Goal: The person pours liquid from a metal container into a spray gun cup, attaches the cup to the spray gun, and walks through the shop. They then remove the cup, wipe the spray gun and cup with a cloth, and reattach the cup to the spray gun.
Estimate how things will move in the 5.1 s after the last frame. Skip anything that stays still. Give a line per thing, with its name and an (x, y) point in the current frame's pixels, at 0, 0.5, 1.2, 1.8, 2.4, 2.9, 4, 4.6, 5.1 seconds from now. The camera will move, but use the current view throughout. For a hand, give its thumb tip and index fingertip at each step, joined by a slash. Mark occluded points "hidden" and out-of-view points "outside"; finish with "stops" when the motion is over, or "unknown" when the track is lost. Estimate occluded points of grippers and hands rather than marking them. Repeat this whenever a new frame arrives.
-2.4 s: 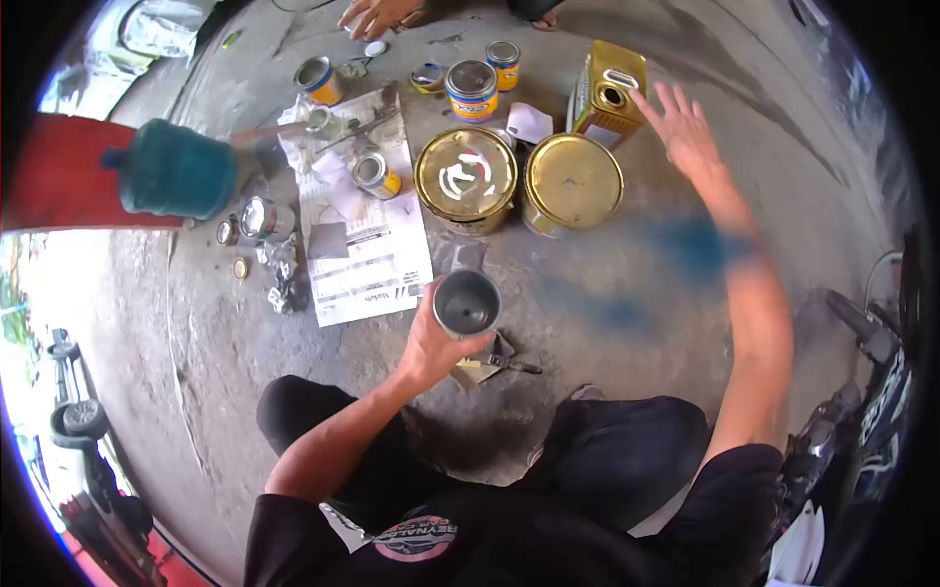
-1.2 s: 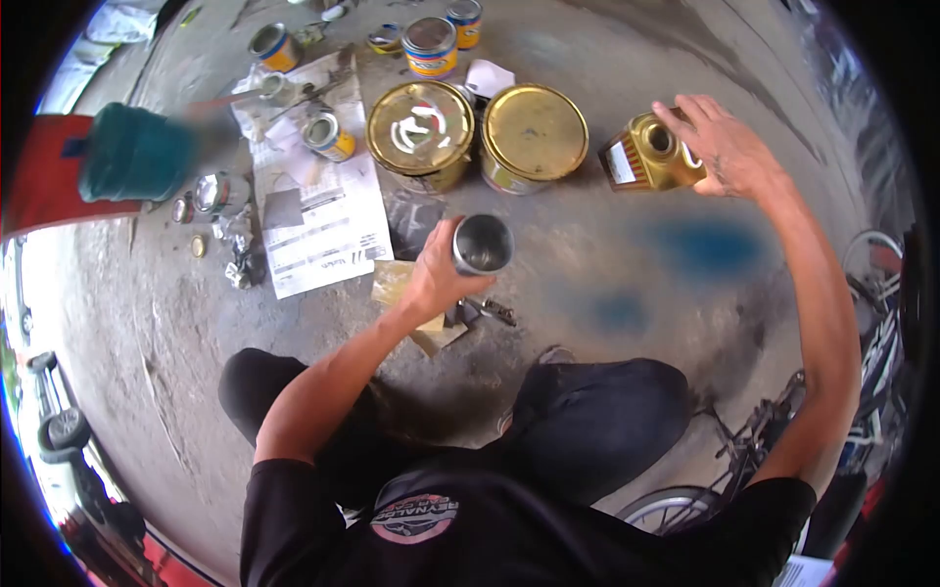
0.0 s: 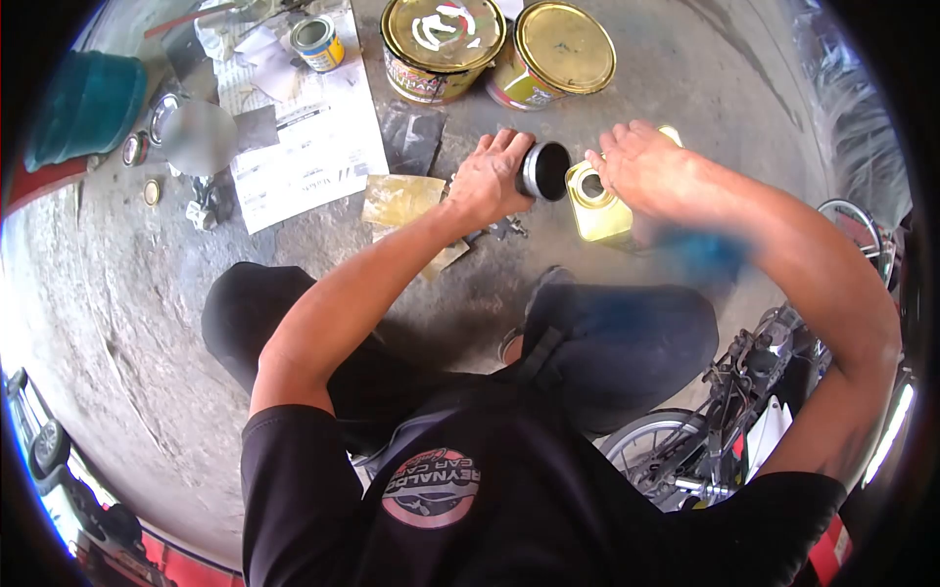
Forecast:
metal spray gun cup: (540, 172) (541, 177) (541, 182) (537, 184) (535, 182) (521, 175) (359, 121) (283, 162) (255, 193)
gold rectangular metal can: (617, 198) (620, 213) (627, 225) (624, 223) (609, 199) (640, 130) (632, 125) stops
silver spray gun: (507, 227) (503, 231) (501, 233) (498, 233) (504, 230) (514, 229) (391, 194) (315, 203) (294, 215)
left hand: (527, 197)/(532, 143) (525, 202)/(533, 151) (523, 204)/(535, 158) (520, 206)/(532, 157) (519, 207)/(531, 155) (519, 203)/(513, 142) (380, 160)/(334, 99) (412, 281)/(415, 251) (434, 292)/(429, 278)
right hand: (645, 213)/(601, 152) (639, 239)/(617, 187) (632, 240)/(617, 191) (624, 246)/(621, 193) (644, 227)/(602, 140) (674, 174)/(692, 105) (395, 205)/(387, 183) (329, 212)/(308, 192) (308, 220)/(286, 205)

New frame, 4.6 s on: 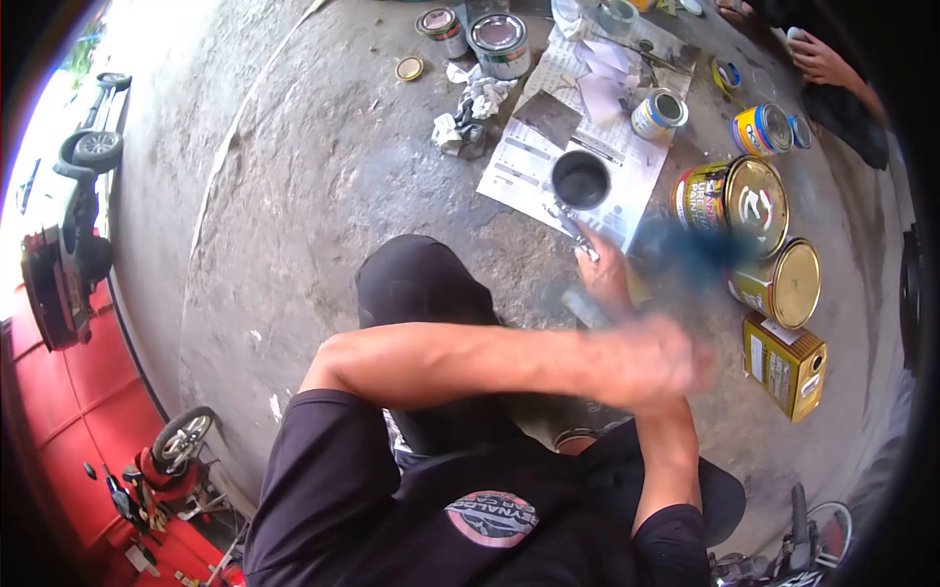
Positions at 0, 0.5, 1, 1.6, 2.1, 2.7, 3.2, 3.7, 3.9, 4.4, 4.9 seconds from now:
metal spray gun cup: (580, 181) (538, 178) (535, 171) (517, 171) (497, 177) (516, 158) (496, 112) (501, 121) (485, 126) (460, 134) (467, 102)
silver spray gun: (576, 235) (554, 227) (555, 222) (537, 221) (525, 222) (518, 210) (506, 181) (481, 181) (481, 186) (475, 188) (478, 162)
left hand: (665, 390)/(685, 375) (664, 405)/(668, 393) (654, 397)/(658, 386) (653, 396)/(655, 386) (658, 388)/(653, 377) (655, 388)/(653, 376) (666, 371)/(664, 361) (664, 358)/(668, 348) (663, 355)/(670, 346) (666, 354)/(671, 346) (675, 353)/(676, 342)
right hand: (581, 252)/(579, 222) (560, 242)/(555, 213) (554, 232)/(549, 205) (539, 232)/(531, 204) (522, 229)/(514, 203) (519, 224)/(515, 197) (516, 199)/(512, 170) (491, 195)/(476, 162) (493, 197)/(475, 161) (481, 192)/(463, 165) (483, 179)/(481, 152)

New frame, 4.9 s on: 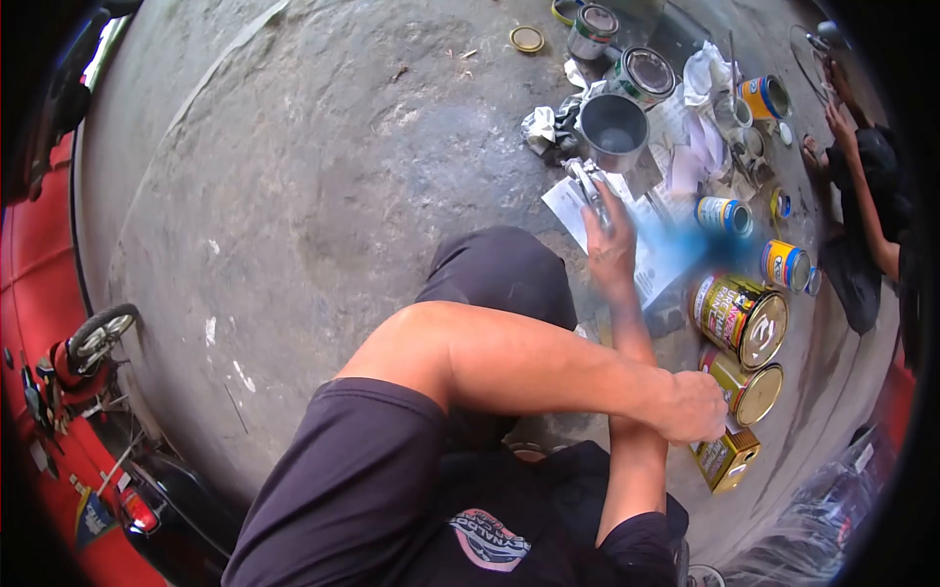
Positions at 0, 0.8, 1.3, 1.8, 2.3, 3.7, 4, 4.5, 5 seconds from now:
metal spray gun cup: (613, 129) (589, 103) (591, 117) (594, 129) (591, 138) (605, 137) (611, 127) (597, 135) (590, 127)
silver spray gun: (590, 191) (587, 171) (591, 180) (593, 189) (596, 201) (586, 188) (591, 185) (587, 194) (590, 194)
right hand: (588, 209)/(597, 182) (591, 191)/(595, 160) (597, 201)/(597, 167) (602, 208)/(597, 175) (596, 213)/(594, 182) stops

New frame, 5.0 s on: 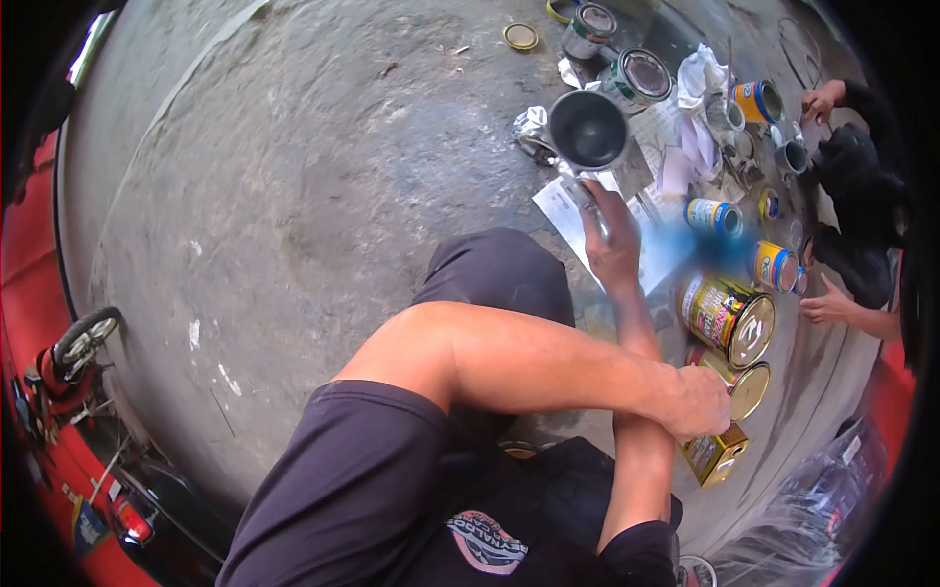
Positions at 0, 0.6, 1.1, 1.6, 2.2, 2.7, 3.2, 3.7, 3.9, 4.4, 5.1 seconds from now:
metal spray gun cup: (587, 131) (587, 129) (605, 147) (624, 147) (620, 154) (613, 146) (590, 129) (612, 132) (611, 133) (608, 135) (624, 137)

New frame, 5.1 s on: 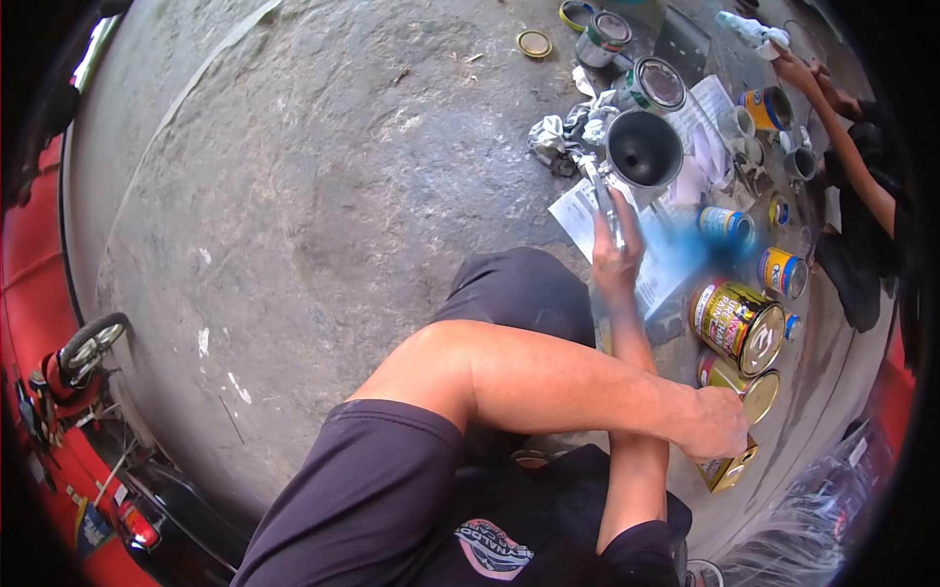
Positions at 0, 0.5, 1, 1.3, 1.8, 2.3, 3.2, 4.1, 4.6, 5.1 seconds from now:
metal spray gun cup: (643, 150) (620, 143) (618, 135) (622, 148) (631, 138) (606, 141) (612, 127) (620, 134) (642, 190) hidden
silver spray gun: (604, 200) (599, 202) (599, 195) (603, 202) (602, 198) (587, 197) (585, 185) (600, 202) (624, 259) (670, 363)
left hand: (701, 454)/(715, 440) (702, 454)/(715, 441) (700, 454)/(713, 442) (701, 453)/(710, 441) (701, 451)/(709, 437) (702, 443)/(710, 434) (705, 439)/(711, 430) (701, 442)/(704, 438) (698, 447)/(702, 442) (799, 387)/(800, 377)
right hand: (602, 214)/(609, 189) (595, 214)/(601, 187) (599, 208)/(606, 180) (604, 217)/(610, 186) (597, 208)/(607, 182) (589, 213)/(596, 187) (582, 204)/(591, 178) (592, 218)/(604, 190) (614, 270)/(629, 238) (661, 359)/(665, 333)

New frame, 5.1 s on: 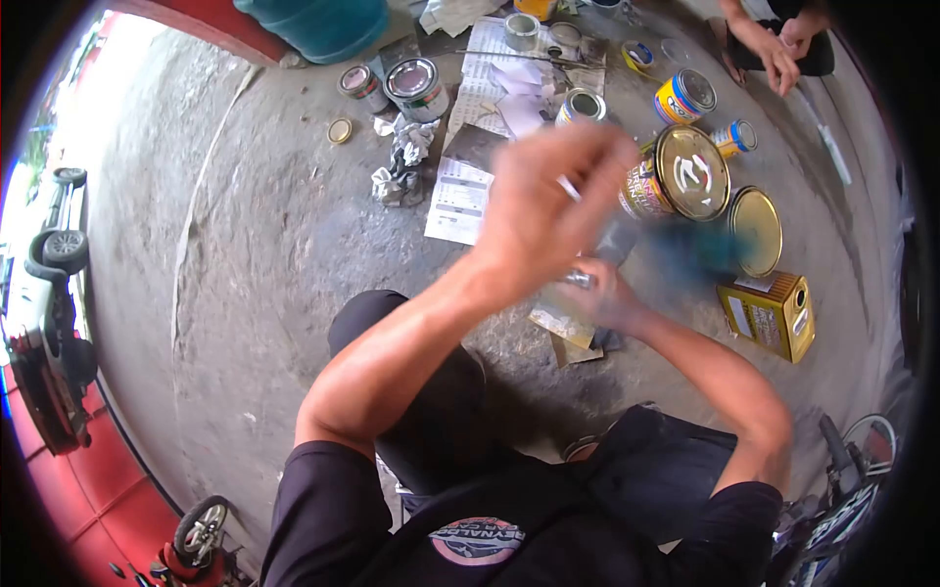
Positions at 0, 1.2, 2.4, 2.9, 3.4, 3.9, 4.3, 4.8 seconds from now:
metal spray gun cup: hidden (720, 254) (728, 303) (725, 311) (723, 318) (721, 324) stops
gold rectangular metal can: (768, 314) (768, 314) (788, 318) (776, 345) (764, 358) (769, 367) stops
silver spray gun: (579, 277) (675, 342) (688, 365) (680, 357) (674, 355) (670, 360) stops
left hand: (623, 171)/(624, 160) (721, 303)/(710, 215) (719, 330)/(727, 277) (714, 332)/(728, 282) (706, 337)/(728, 295) (705, 342)/(725, 302) stops
right hand: (562, 281)/(551, 255) (655, 363)/(660, 306) (788, 359)/(808, 314) (792, 378)/(785, 335) (782, 370)/(767, 346) (779, 373)/(774, 358) (777, 391)/(772, 353) (775, 390)/(771, 349)

